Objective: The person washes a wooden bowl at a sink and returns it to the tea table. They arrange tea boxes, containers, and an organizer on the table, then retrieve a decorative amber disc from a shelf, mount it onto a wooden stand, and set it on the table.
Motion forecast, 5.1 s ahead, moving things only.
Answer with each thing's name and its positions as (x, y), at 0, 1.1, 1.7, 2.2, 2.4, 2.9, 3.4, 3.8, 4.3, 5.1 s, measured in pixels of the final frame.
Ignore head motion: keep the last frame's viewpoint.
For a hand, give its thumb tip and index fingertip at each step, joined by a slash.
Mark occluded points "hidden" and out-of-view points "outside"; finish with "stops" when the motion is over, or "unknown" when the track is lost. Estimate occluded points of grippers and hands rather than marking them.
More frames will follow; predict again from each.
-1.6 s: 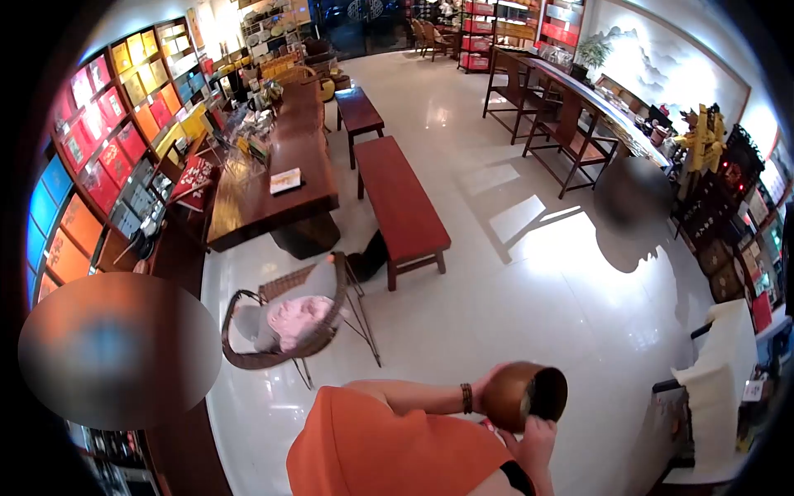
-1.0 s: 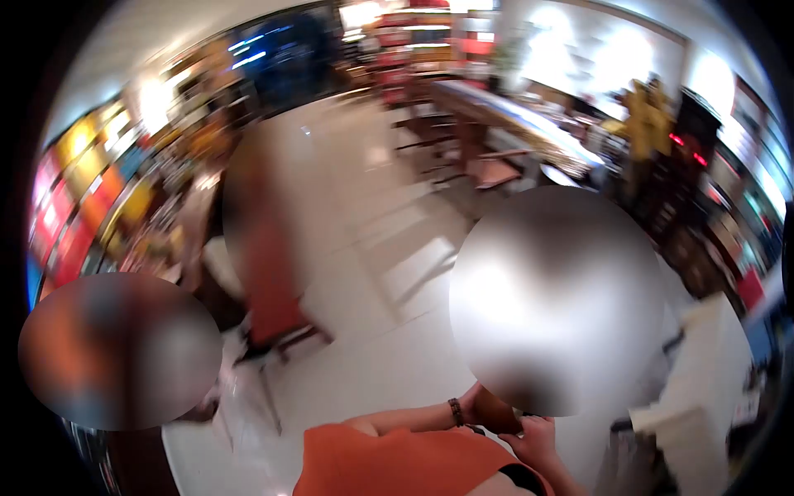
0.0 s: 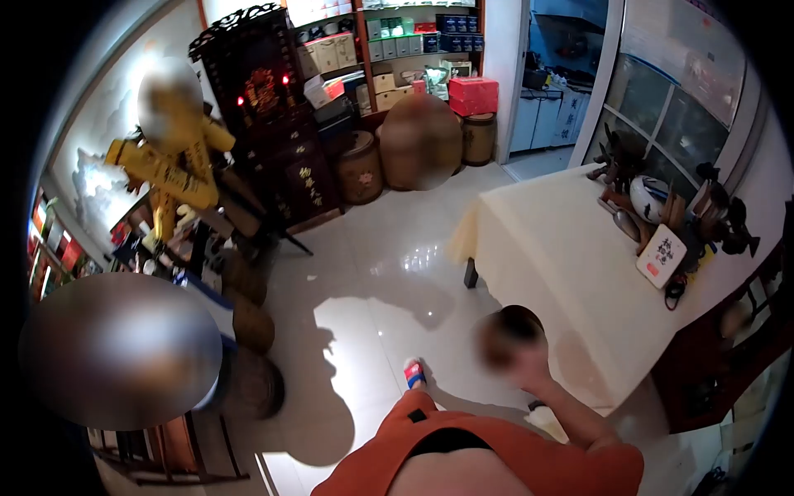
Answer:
round wooden bowl: (512, 337) (480, 115) (547, 111) (587, 104) (604, 109) (635, 120) (649, 115) (659, 124) (654, 116) hidden
white fabric curtain: hidden hidden (629, 121) (629, 121) (629, 121) (629, 121) (629, 121) (631, 117) (634, 116) (639, 103)
left hand: (279, 489)/(286, 486) (380, 169)/(378, 174) (498, 114)/(498, 115) (540, 123)/(538, 125) (574, 113)/(573, 115) (596, 115)/(594, 116) (607, 116)/(607, 116) (633, 106)/(631, 106) (635, 105)/(631, 106) (636, 113)/(634, 114)
right hand: (501, 367)/(510, 352) (473, 121)/(478, 119) (537, 112)/(543, 113) (580, 104)/(585, 104) (597, 108)/(601, 109) (630, 120)/(633, 120) (646, 115)/(649, 115) (657, 124)/(659, 124) (654, 116)/(654, 116) (632, 125)/(632, 125)

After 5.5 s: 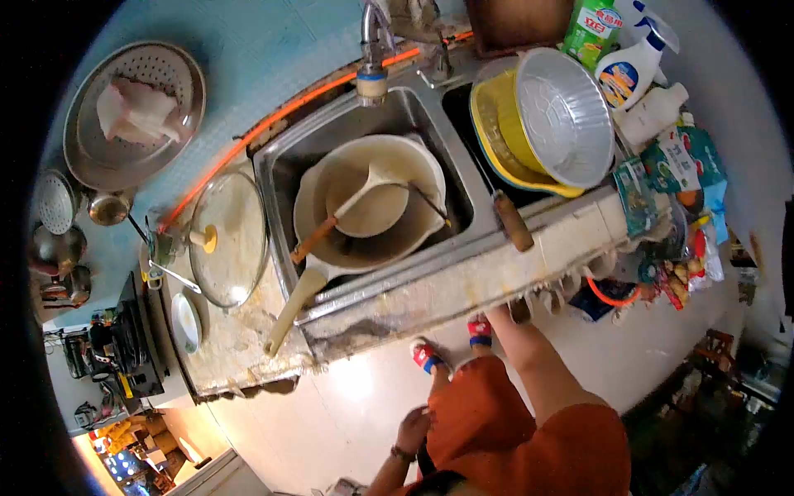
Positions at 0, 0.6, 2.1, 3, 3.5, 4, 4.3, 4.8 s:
round wooden bowl: hidden (410, 410) (328, 178) (142, 329) (197, 465) outside outside (175, 475)
white fabric curtain: (564, 291) (564, 291) (564, 291) (514, 336) (259, 418) hidden hidden hidden
left hand: (425, 415)/(425, 406) (351, 427)/(375, 355) (298, 183)/(300, 198) (136, 361)/(139, 322) (199, 484)/(203, 461) outside outside (177, 486)/(178, 476)
right hand: (465, 324)/(473, 310) (450, 457)/(441, 460) (443, 101)/(438, 90) (432, 371)/(439, 364) (264, 430)/(264, 428) (196, 461)/(198, 459) (189, 464)/(190, 463) (163, 431)/(165, 429)

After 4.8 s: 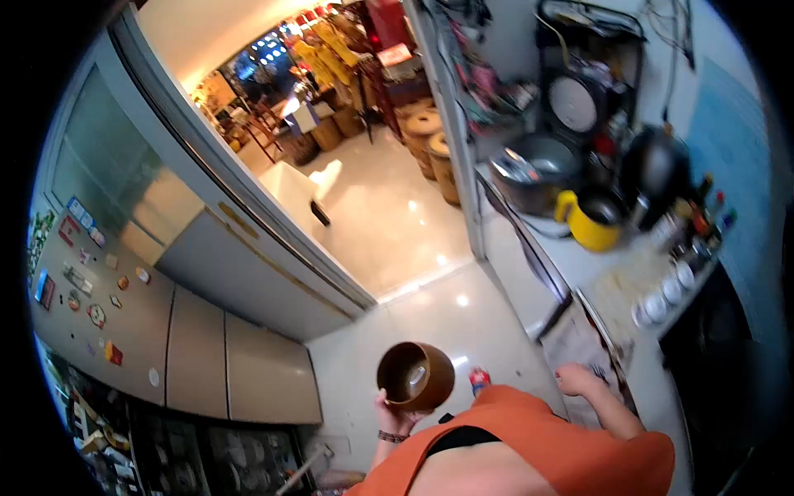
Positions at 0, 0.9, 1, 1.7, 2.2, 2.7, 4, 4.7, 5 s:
round wooden bowl: (416, 377) (340, 154) (336, 142) (305, 123) (292, 119) (252, 135) (220, 146) (207, 155) (200, 162)
left hand: (383, 391)/(409, 377) (331, 154)/(330, 158) (328, 142)/(326, 145) (268, 162)/(267, 165) (263, 133)/(264, 134) (243, 187)/(244, 186) (218, 147)/(219, 149) (206, 156)/(206, 158) (199, 162)/(198, 165)
right hand: (561, 382)/(558, 378) (346, 150)/(351, 150) (344, 141)/(345, 139) (308, 121)/(310, 123) (294, 118)/(295, 119) (255, 132)/(254, 132) (221, 143)/(223, 143) (207, 151)/(208, 153) (202, 159)/(201, 161)

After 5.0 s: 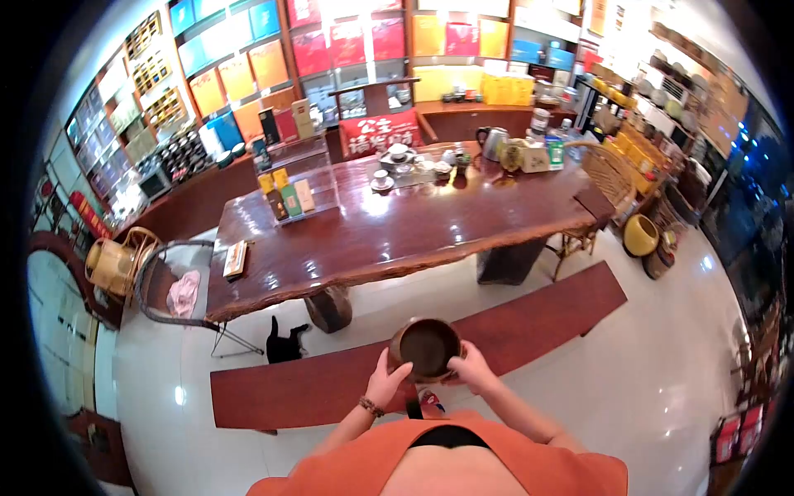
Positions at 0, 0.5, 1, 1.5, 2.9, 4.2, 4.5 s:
round wooden bowl: (426, 350) (382, 216) (364, 192) (352, 187) (337, 181) stops
clear acrylic organizer with tea boxes: (298, 177) (298, 177) (298, 177) (291, 182) (276, 185) (438, 169) (475, 167)
left hand: (404, 367)/(390, 349) (324, 260)/(318, 260) (260, 179)/(250, 191) (260, 200)/(258, 197) (251, 220)/(252, 217) (381, 198)/(384, 193) (426, 197)/(427, 190)
right hand: (449, 364)/(452, 344) (396, 212)/(397, 211) (373, 184)/(374, 186) (356, 182)/(360, 184) (311, 198)/(314, 191) (478, 206)/(474, 196) (512, 206)/(509, 200)

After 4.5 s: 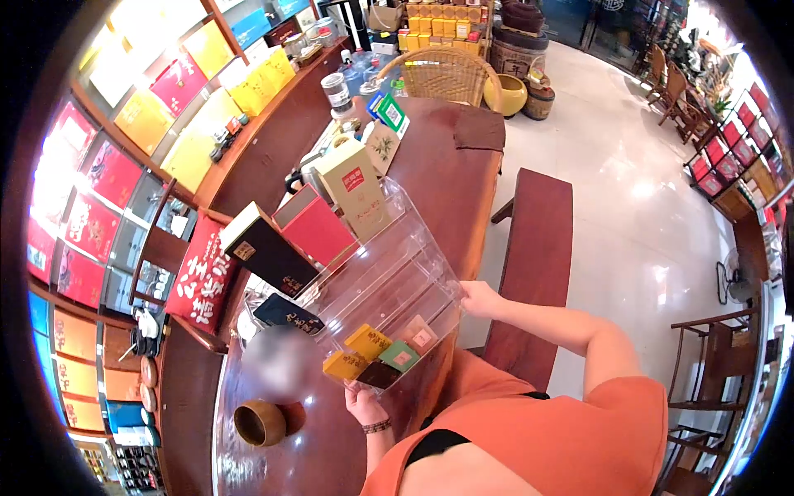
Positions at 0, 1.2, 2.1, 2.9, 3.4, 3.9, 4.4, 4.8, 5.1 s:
clear acrylic organizer with tea boxes: (366, 291) (378, 261) (389, 214) stops
dark brown cloth: (479, 130) (475, 126) (451, 142) (457, 170) (453, 178) stops
white-lidded clear jar of dark tea: (336, 91) (336, 91) (336, 91) (336, 91) (336, 91) (341, 58) (432, 103) stops
clear jar of pale green tea: (344, 113) (344, 113) (344, 113) (344, 113) (344, 113) (345, 110) (395, 100) (433, 142) (432, 143)
left hand: (368, 390)/(359, 384) (419, 308)/(403, 304) (455, 149)/(435, 139) (462, 161)/(446, 160) (368, 96)/(347, 98) (355, 104)/(328, 105) (407, 90)/(372, 85) (447, 131)/(413, 128) (445, 116)/(412, 105)
right hand: (466, 299)/(448, 286) (470, 140)/(466, 129) (452, 129)/(439, 126) (402, 80)/(394, 76) (336, 68)/(324, 67) (350, 51)/(336, 38) (438, 92)/(414, 89) (382, 82)/(357, 83) (389, 74)/(370, 70)

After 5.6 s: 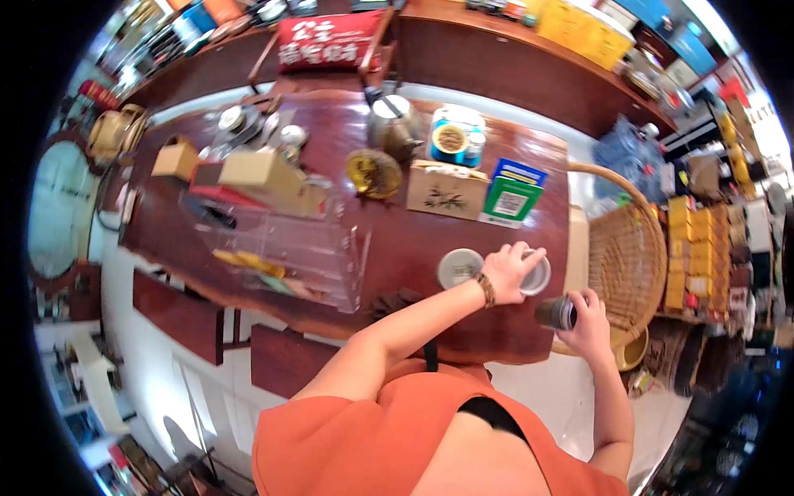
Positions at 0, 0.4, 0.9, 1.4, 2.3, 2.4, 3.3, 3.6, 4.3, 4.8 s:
clear acrylic organizer with tea boxes: (283, 242) (283, 242) (283, 242) (283, 242) (283, 242) (283, 242) (280, 237) (274, 240) (511, 292) (576, 298)
white-lidded clear jar of dark tea: (531, 272) (297, 345) (163, 245) (171, 224) stops
clear jar of pale green tea: (460, 269) (460, 269) (460, 269) (460, 269) (371, 331) (317, 333) (201, 261) stops
glass jar with clasp lid: (558, 312) (441, 344) (183, 266) (190, 249) (203, 223) stops
left hand: (519, 293)/(539, 250) (308, 364)/(272, 322) (167, 251)/(143, 241) (175, 234)/(155, 220) (341, 374)/(334, 313) (291, 368)/(271, 311) (207, 253)/(217, 237) (193, 245)/(214, 228) (399, 283)/(411, 259) (524, 291)/(523, 255)
right hand: (565, 329)/(571, 294) (451, 373)/(428, 324) (182, 279)/(164, 262) (170, 249)/(160, 221) (338, 368)/(358, 305) (283, 372)/(292, 315) (338, 282)/(368, 260) (320, 284)/(342, 261) (591, 342)/(584, 316) (617, 334)/(616, 322)

